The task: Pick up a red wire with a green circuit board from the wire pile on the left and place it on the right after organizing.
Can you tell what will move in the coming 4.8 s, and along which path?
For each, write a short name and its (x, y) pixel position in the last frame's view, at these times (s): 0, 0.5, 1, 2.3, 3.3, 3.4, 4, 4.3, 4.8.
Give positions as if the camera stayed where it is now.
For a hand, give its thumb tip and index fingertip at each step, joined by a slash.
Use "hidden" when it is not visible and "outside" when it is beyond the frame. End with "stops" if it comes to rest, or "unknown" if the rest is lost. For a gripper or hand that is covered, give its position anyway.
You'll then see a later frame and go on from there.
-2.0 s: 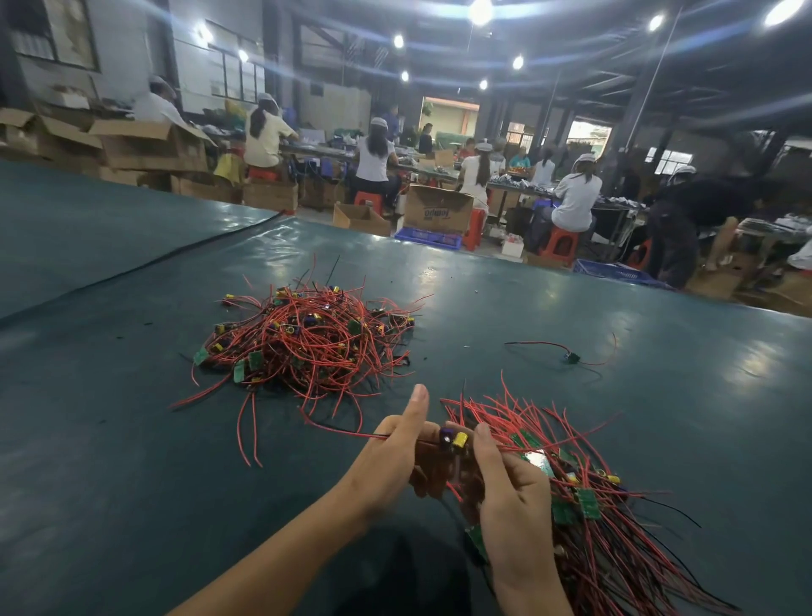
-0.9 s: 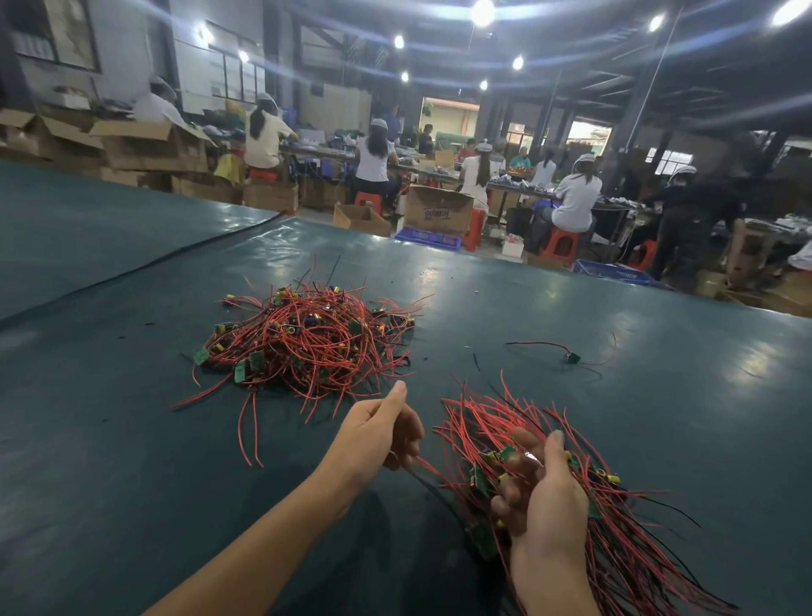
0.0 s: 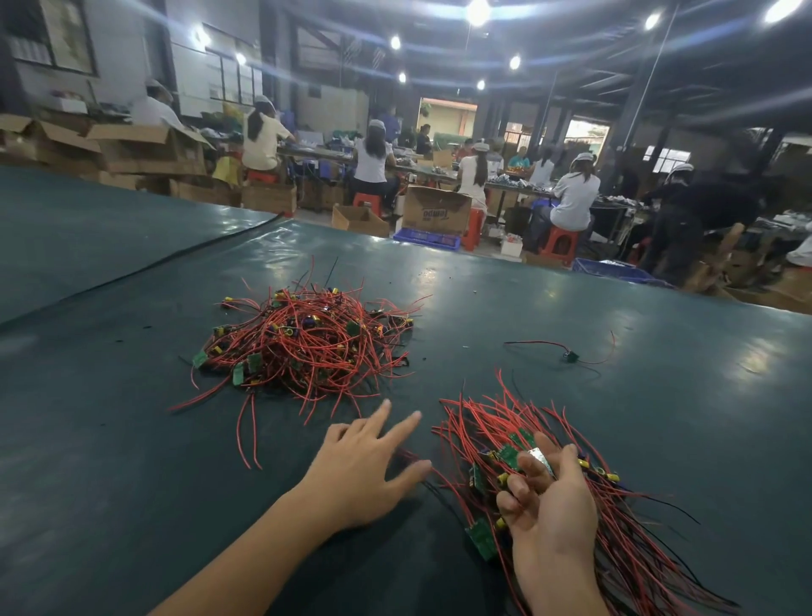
red wire with green circuit board: hidden hidden hidden hidden (348, 412) (349, 414) (438, 457) (444, 468) (433, 461)
left hand: (426, 462)/(418, 408) (418, 440)/(423, 436) (428, 428)/(435, 424) (356, 415)/(347, 383) (361, 413)/(352, 414) (354, 415)/(347, 420) (463, 446)/(450, 454) (455, 435)/(450, 465) (433, 426)/(445, 445)
right hand: (565, 437)/(531, 428) (548, 440)/(521, 429) (446, 450)/(452, 439) (471, 454)/(481, 433) (472, 448)/(468, 440) (471, 448)/(467, 438) (443, 458)/(448, 419) (446, 463)/(439, 428) (462, 437)/(455, 406)

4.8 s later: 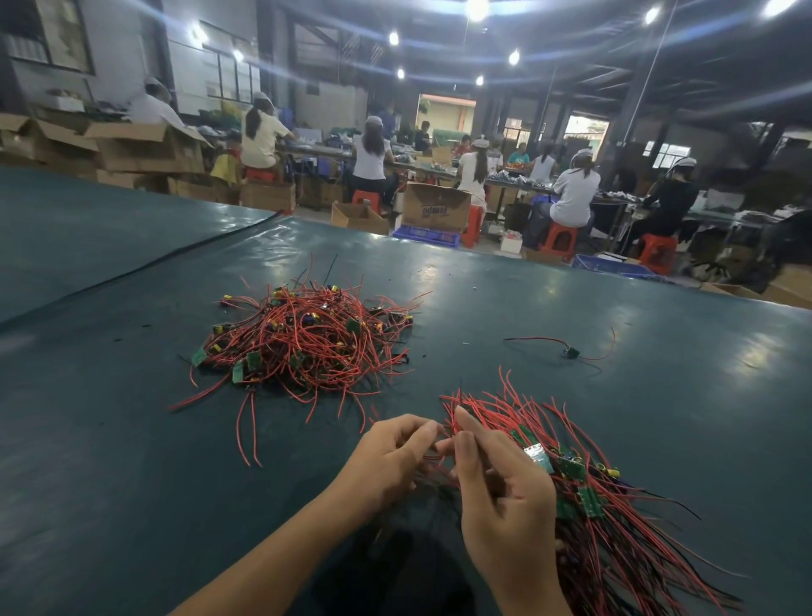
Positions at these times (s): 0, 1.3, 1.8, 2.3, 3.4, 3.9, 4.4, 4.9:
red wire with green circuit board: (434, 457) (430, 443) (410, 418) (433, 425) (429, 408) (431, 409) (423, 403) (431, 415)
left hand: (434, 422)/(446, 442) (436, 442)/(445, 414) (416, 409)/(429, 390) (444, 424)/(452, 396) (422, 425)/(445, 387) (430, 420)/(445, 377) (423, 413)/(431, 393) (442, 422)/(448, 407)
right hand: (463, 434)/(456, 402) (416, 459)/(422, 408) (424, 459)/(431, 425) (425, 462)/(424, 435) (453, 440)/(444, 433) (478, 422)/(451, 430) (473, 439)/(465, 418) (469, 429)/(466, 408)

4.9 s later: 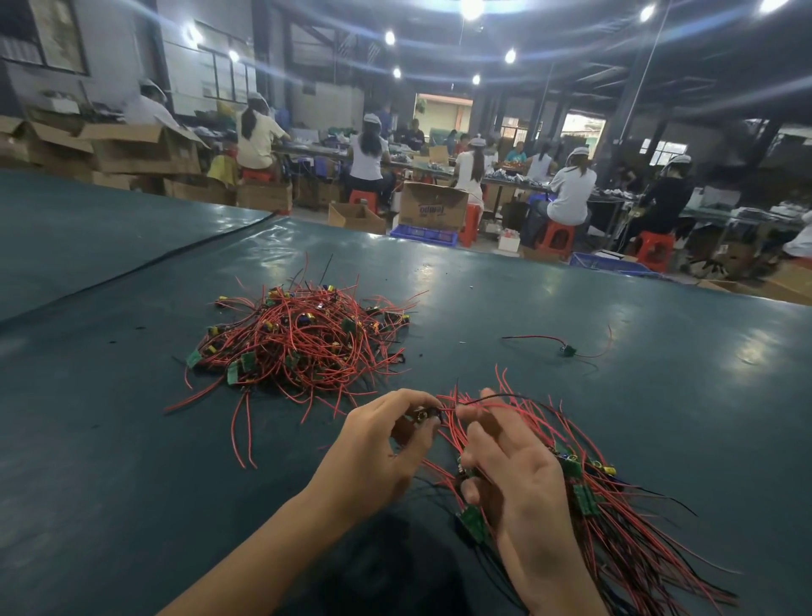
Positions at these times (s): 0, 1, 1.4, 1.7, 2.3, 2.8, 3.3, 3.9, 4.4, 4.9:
red wire with green circuit board: (425, 414) (440, 429) (444, 438) (455, 432) (466, 417) (447, 424) (442, 422) (450, 436) (437, 430) (409, 395)
left hand: (436, 421)/(443, 406) (446, 431)/(461, 421) (448, 442)/(466, 428) (455, 434)/(468, 420) (466, 436)/(452, 475) (444, 404)/(446, 431) (448, 409)/(452, 447) (471, 430)/(458, 469) (452, 415)/(445, 454) (415, 368)/(424, 416)
right hand: (463, 427)/(460, 407) (462, 429)/(456, 419) (473, 422)/(461, 428) (489, 414)/(474, 438) (530, 412)/(510, 431) (508, 413)/(497, 433) (501, 416)/(486, 424) (473, 419)/(450, 429) (552, 412)/(498, 419) (586, 422)/(489, 401)

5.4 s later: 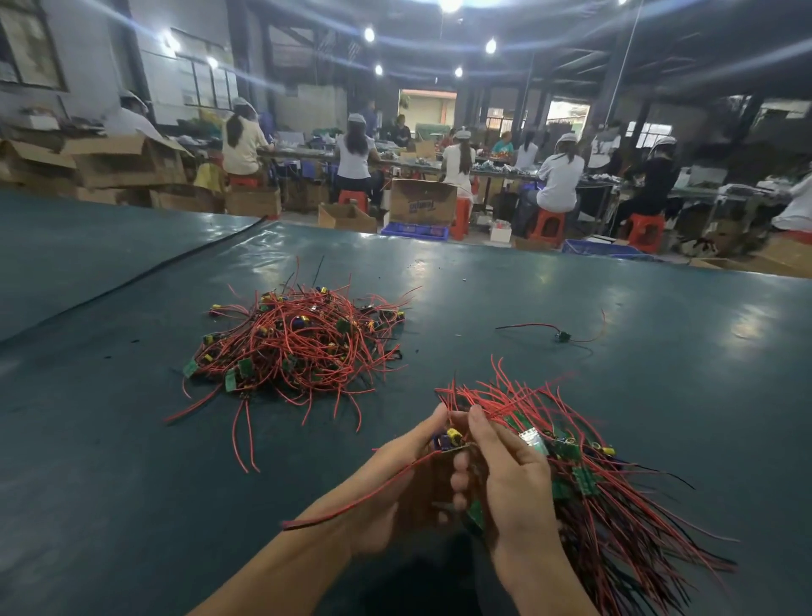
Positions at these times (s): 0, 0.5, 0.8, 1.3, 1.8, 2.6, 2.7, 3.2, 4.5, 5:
red wire with green circuit board: (448, 439) (467, 442) (440, 448) (412, 454) (401, 451) (402, 451) (403, 452) (424, 448) (483, 467) hidden
red wire with green circuit board: hidden hidden hidden hidden hidden hidden hidden hidden (320, 368) (356, 389)
left hand: (455, 401)/(471, 461) (456, 469)/(461, 439) (411, 428)/(448, 444) (423, 439)/(440, 463) (418, 435)/(416, 485) (417, 435)/(412, 483) (420, 437)/(416, 483) (441, 482)/(433, 400) (350, 389)/(352, 400) (405, 420)/(408, 436)
right hand: (465, 410)/(442, 419) (487, 404)/(472, 416) (459, 412)/(440, 431) (432, 426)/(416, 438) (528, 402)/(518, 405) (509, 404)/(487, 405) (526, 402)/(503, 407) (426, 433)/(418, 434) (450, 437)/(450, 421) (436, 435)/(425, 398)

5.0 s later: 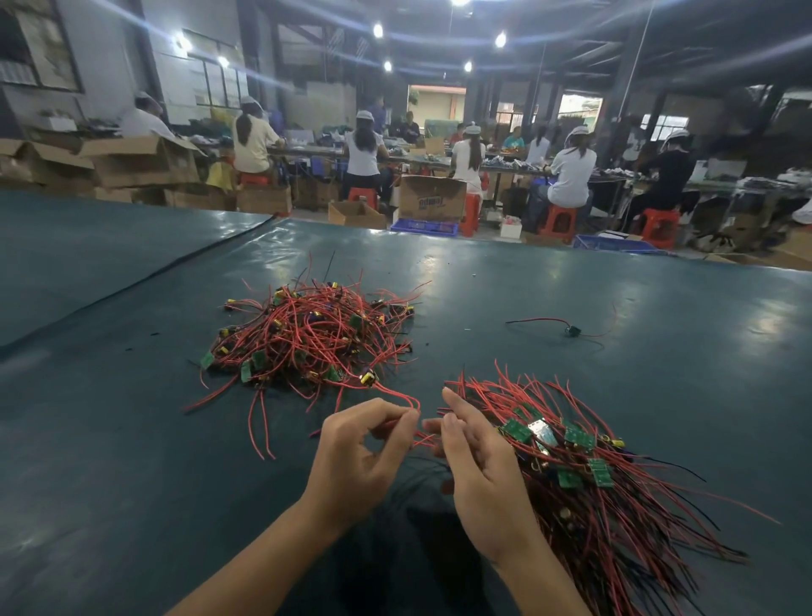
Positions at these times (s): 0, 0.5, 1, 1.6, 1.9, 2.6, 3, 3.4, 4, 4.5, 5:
red wire with green circuit board: (368, 378) (378, 392) (392, 383) (416, 414) (429, 420) (436, 444) (421, 434) (426, 437) (403, 403) (350, 364) (424, 434)
left hand: (416, 409)/(419, 425) (401, 399)/(420, 452) (373, 373)/(393, 375) (398, 394)/(401, 380) (407, 396)/(420, 395) (450, 430)/(453, 454) (448, 418)/(429, 459) (443, 419)/(439, 456) (425, 400)/(429, 417) (350, 360)/(363, 366) (433, 425)/(432, 384)
right hand: (447, 423)/(436, 388) (421, 436)/(405, 423) (461, 413)/(454, 406) (491, 414)/(482, 408) (504, 408)/(496, 368) (459, 409)/(433, 415) (524, 395)/(501, 394) (434, 415)/(416, 428) (536, 393)/(515, 395) (464, 418)/(465, 391) (428, 421)/(409, 439)

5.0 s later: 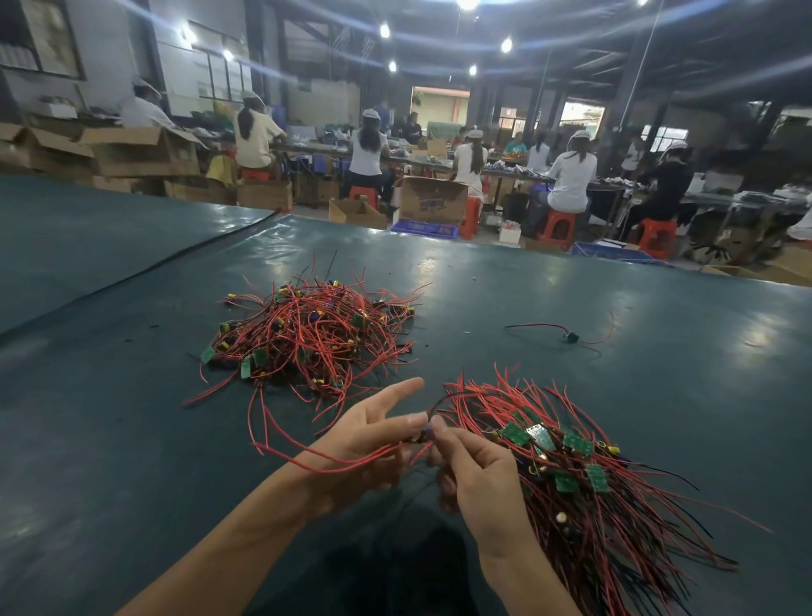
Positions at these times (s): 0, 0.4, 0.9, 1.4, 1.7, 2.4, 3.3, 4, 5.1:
red wire with green circuit board: (425, 433) (425, 438) (422, 419) (408, 406) (421, 421) (431, 435) hidden hidden hidden
red wire with green circuit board: hidden hidden hidden hidden hidden (320, 383) (321, 385) (434, 434) (466, 421)
left hand: (435, 424)/(433, 384) (428, 408)/(444, 396) (441, 409)/(438, 461) (429, 393)/(431, 446) (444, 414)/(432, 469) (440, 396)/(452, 471) (351, 394)/(343, 398) (449, 444)/(455, 437) (454, 416)/(474, 426)
right hand: (430, 420)/(411, 437) (431, 420)/(420, 428) (446, 413)/(439, 414) (488, 398)/(474, 413) (486, 398)/(469, 402) (445, 410)/(407, 437) (516, 427)/(513, 423) (445, 417)/(426, 427) (448, 409)/(441, 416)

